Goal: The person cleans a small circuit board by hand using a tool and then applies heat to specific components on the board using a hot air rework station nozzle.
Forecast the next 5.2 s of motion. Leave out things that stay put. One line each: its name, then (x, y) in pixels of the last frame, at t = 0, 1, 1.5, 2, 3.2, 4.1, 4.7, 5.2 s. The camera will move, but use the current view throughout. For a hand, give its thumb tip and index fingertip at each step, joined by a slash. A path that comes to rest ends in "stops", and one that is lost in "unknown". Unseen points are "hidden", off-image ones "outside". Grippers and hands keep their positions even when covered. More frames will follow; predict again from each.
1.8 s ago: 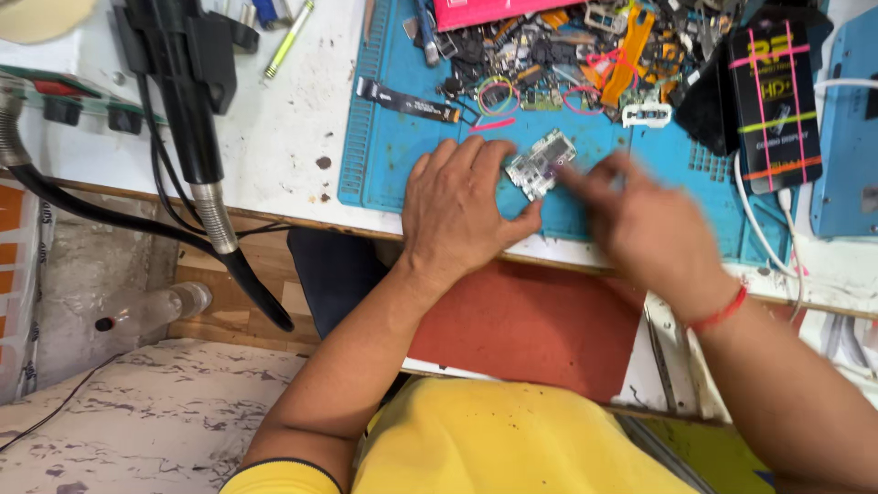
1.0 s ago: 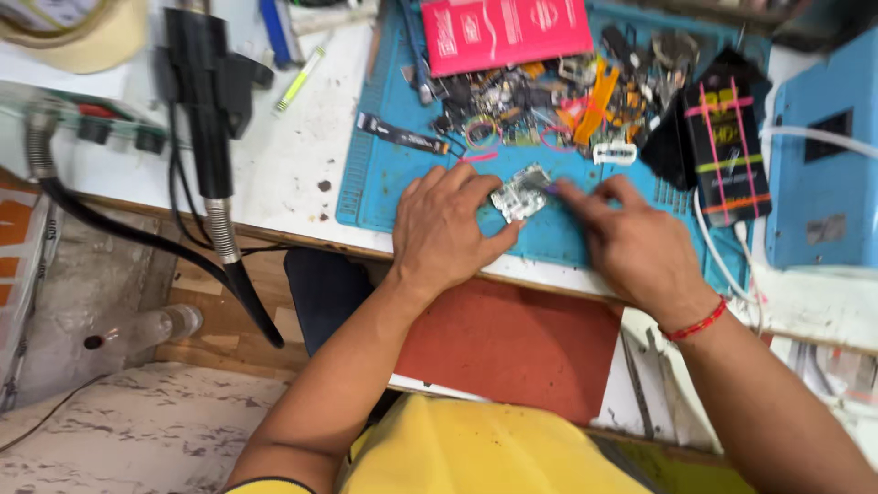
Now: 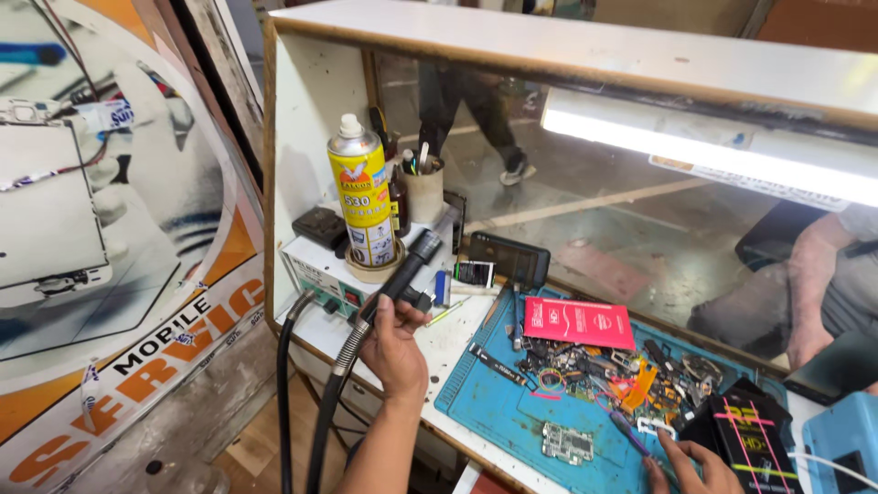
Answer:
small circuit board: (567, 445) (572, 469) (575, 458) stops
purple and green toothbrush: (642, 447) outside stops
black hot air gun with hose: (403, 274) (485, 429) (478, 418) (486, 427) (495, 435) (499, 420) (491, 419) (502, 435)
left hand: (384, 308)/(395, 304) (516, 427)/(522, 424) (505, 412)/(517, 421) (519, 421)/(525, 421) (534, 436)/(540, 434) (537, 416)/(537, 413) (534, 420)/(534, 419) (535, 425)/(533, 425)
right hand: (649, 457)/(666, 438) (580, 492)/(593, 435) (600, 489)/(585, 437) (592, 484)/(587, 433) (607, 448)/(606, 418) (594, 476)/(597, 439) (594, 480)/(598, 445) (596, 481)/(598, 446)

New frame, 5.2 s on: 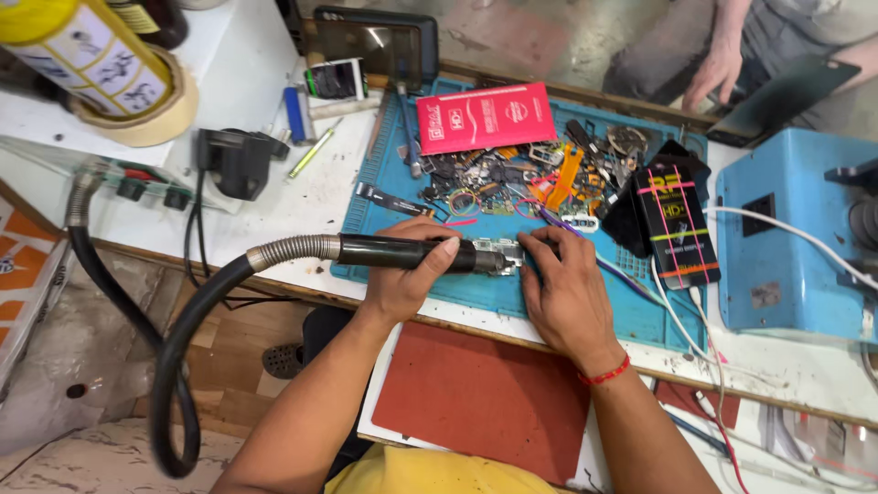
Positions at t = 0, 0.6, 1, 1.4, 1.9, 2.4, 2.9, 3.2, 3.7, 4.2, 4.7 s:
black hot air gun with hose: (414, 254) (415, 259) (417, 254) (405, 244) (410, 253) (401, 241) (402, 245) (400, 249) (395, 244) (396, 251) (403, 247)

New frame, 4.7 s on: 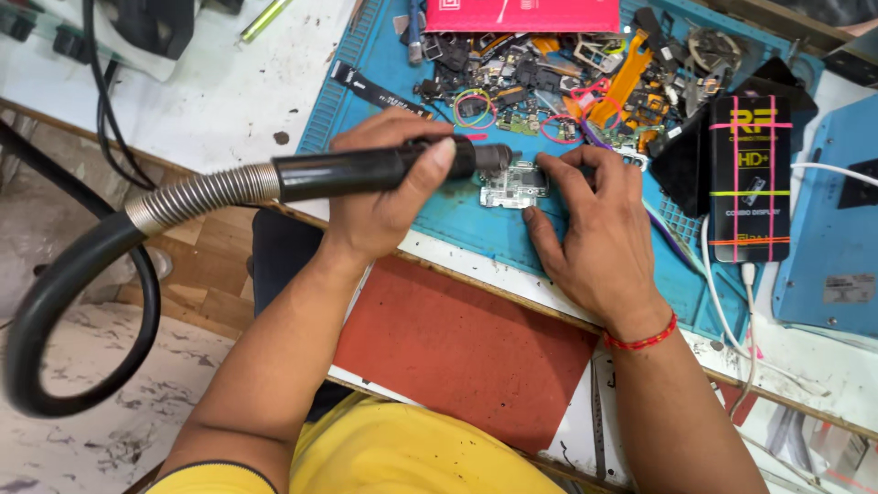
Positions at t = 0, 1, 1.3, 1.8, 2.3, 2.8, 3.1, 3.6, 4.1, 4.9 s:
black hot air gun with hose: (384, 167) (386, 175) (382, 170) (390, 180) (399, 184) (407, 172) (402, 170) (376, 175) stops
left hand: (451, 161)/(454, 146) (451, 169)/(455, 151) (451, 158)/(451, 141) (451, 167)/(455, 147) (463, 170)/(461, 149) (470, 169)/(466, 145) (469, 166)/(466, 139) (438, 156)/(447, 140) (442, 175)/(453, 157) (431, 172)/(442, 165)
right hand: (529, 215)/(542, 160) (548, 208)/(547, 164) (543, 207)/(543, 164) (542, 206)/(545, 162) (554, 207)/(559, 162) (554, 212)/(561, 167) (555, 210)/(560, 168) (543, 215)/(548, 169) (548, 202)/(547, 169) (541, 216)/(528, 172)

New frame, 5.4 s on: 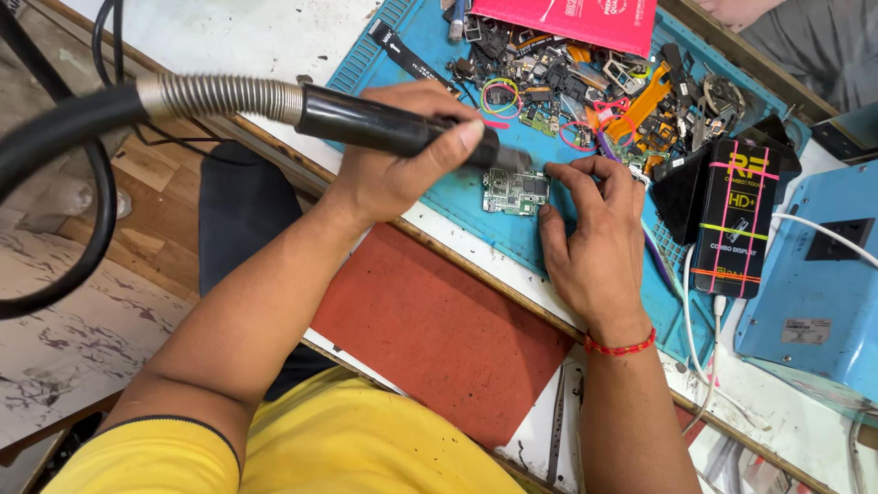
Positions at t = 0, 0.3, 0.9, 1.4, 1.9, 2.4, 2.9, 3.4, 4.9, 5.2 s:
black hot air gun with hose: (405, 132) (410, 140) (411, 141) (410, 134) (420, 150) (404, 132) (407, 147) (408, 131) (389, 145) (378, 151)
left hand: (476, 144)/(480, 138) (480, 147)/(486, 135) (480, 148)/(490, 135) (481, 147)/(485, 137) (485, 154)/(487, 142) (477, 140)/(476, 127) (479, 148)/(476, 129) (482, 137)/(480, 121) (449, 158)/(455, 141) (435, 150)/(441, 135)
right hand: (548, 210)/(553, 170) (547, 210)/(554, 170) (543, 210)/(551, 172) (542, 211)/(549, 173) (543, 210)/(553, 171) (547, 209)/(559, 169) (542, 210)/(554, 163) (532, 214)/(548, 161) (531, 224)/(544, 165) (532, 216)/(541, 161)

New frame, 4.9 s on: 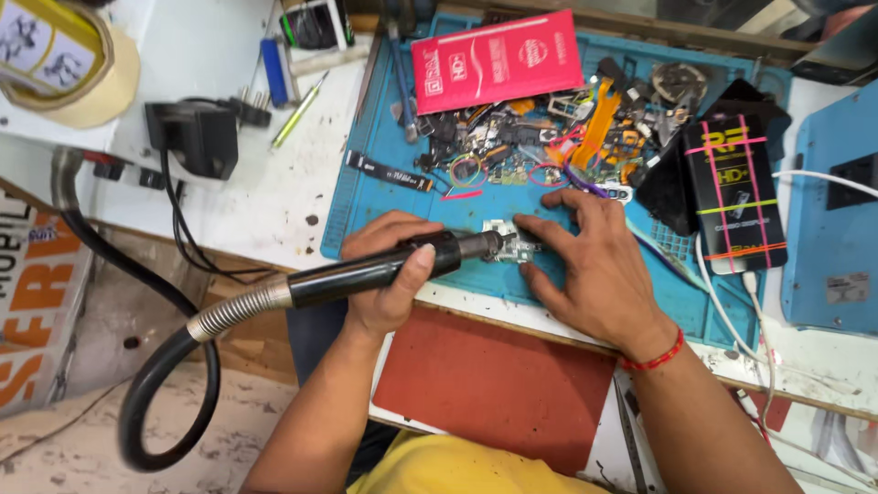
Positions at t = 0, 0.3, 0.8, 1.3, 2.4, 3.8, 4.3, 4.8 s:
black hot air gun with hose: (384, 268) (377, 276) (374, 271) (378, 269) (386, 279) (381, 245) (392, 253) (391, 246)
left hand: (432, 262)/(436, 238) (418, 261)/(424, 237) (421, 257)/(428, 235) (420, 251)/(424, 229) (428, 256)/(433, 237) (430, 229)/(436, 213) (439, 237)/(446, 217) (441, 239)/(446, 217)
right hand: (529, 275)/(521, 223) (530, 265)/(521, 216) (536, 263)/(529, 215) (531, 263)/(523, 213) (532, 261)/(532, 212) stops

